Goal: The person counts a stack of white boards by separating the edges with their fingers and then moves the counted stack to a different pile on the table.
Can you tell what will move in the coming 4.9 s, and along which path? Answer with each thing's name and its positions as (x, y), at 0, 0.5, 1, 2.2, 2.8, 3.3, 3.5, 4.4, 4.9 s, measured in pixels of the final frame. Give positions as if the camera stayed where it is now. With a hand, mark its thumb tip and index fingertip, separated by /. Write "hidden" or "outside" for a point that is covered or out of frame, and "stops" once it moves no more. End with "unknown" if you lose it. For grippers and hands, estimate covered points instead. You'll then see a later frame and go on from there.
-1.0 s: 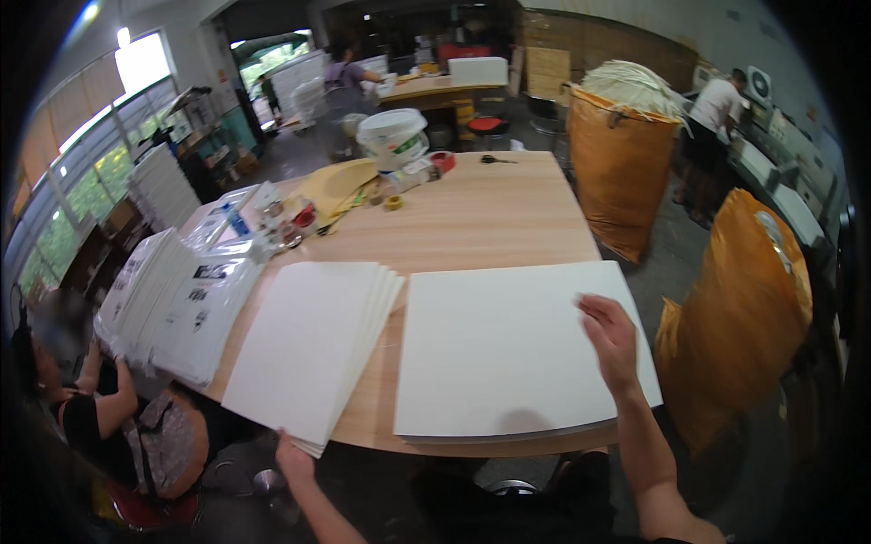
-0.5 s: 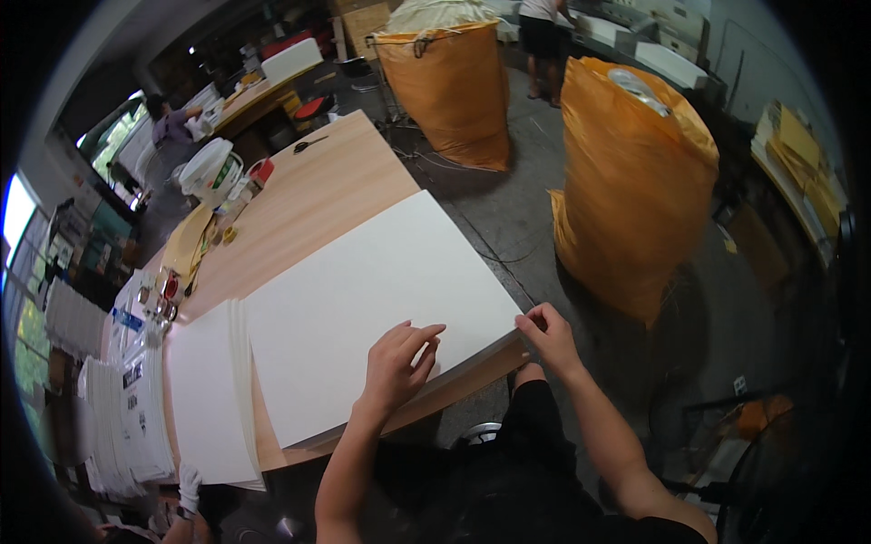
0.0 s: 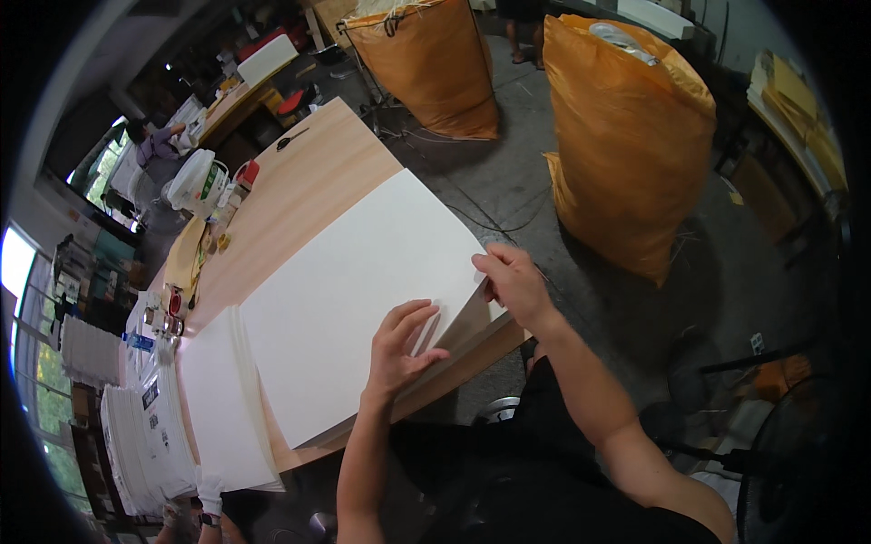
left hand: (446, 343)/(435, 309) (428, 333)/(424, 306) (446, 345)/(433, 316) (445, 345)/(435, 310) (445, 333)/(435, 295) (430, 319)/(446, 296) (431, 319)/(445, 301) (433, 320)/(450, 298) (445, 331)/(446, 301)
right hand: (471, 263)/(482, 280) (466, 265)/(481, 283) (470, 258)/(483, 282) (483, 255)/(494, 279) (474, 334)/(470, 319) (477, 275)/(500, 289) (477, 266)/(492, 287) stops

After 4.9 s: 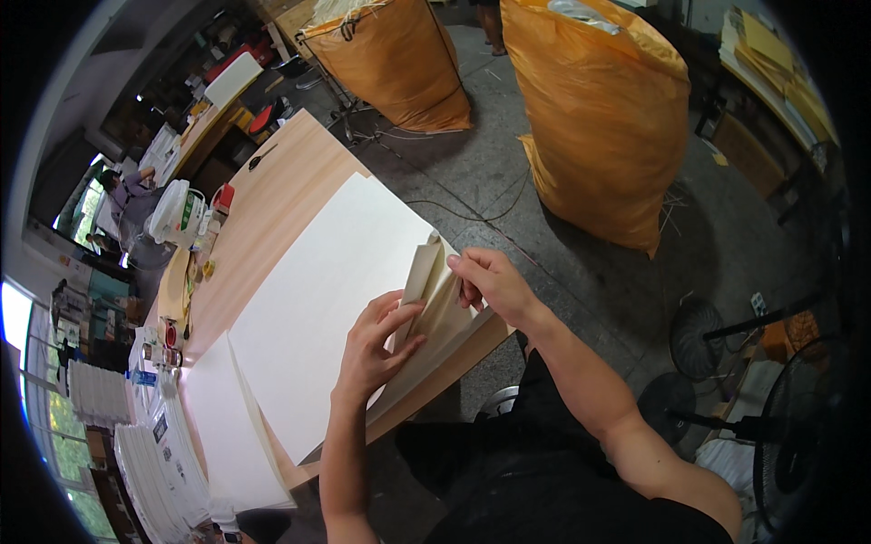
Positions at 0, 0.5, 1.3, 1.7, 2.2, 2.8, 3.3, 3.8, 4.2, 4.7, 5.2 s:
left hand: (423, 336)/(420, 306) (426, 344)/(422, 310) (423, 346)/(422, 308) (432, 330)/(416, 282) (415, 317)/(439, 290) (440, 346)/(430, 301) (411, 327)/(431, 296) (430, 341)/(424, 304) (418, 330)/(427, 302) (415, 329)/(425, 301) (433, 349)/(430, 305)
right hand: (448, 266)/(463, 284) (449, 259)/(465, 281) (453, 314)/(463, 300) (455, 336)/(451, 324) (458, 274)/(479, 286) (453, 265)/(463, 285) (446, 273)/(465, 288) (453, 262)/(463, 287) (454, 261)/(463, 284) (453, 271)/(466, 291) (460, 261)/(468, 286)

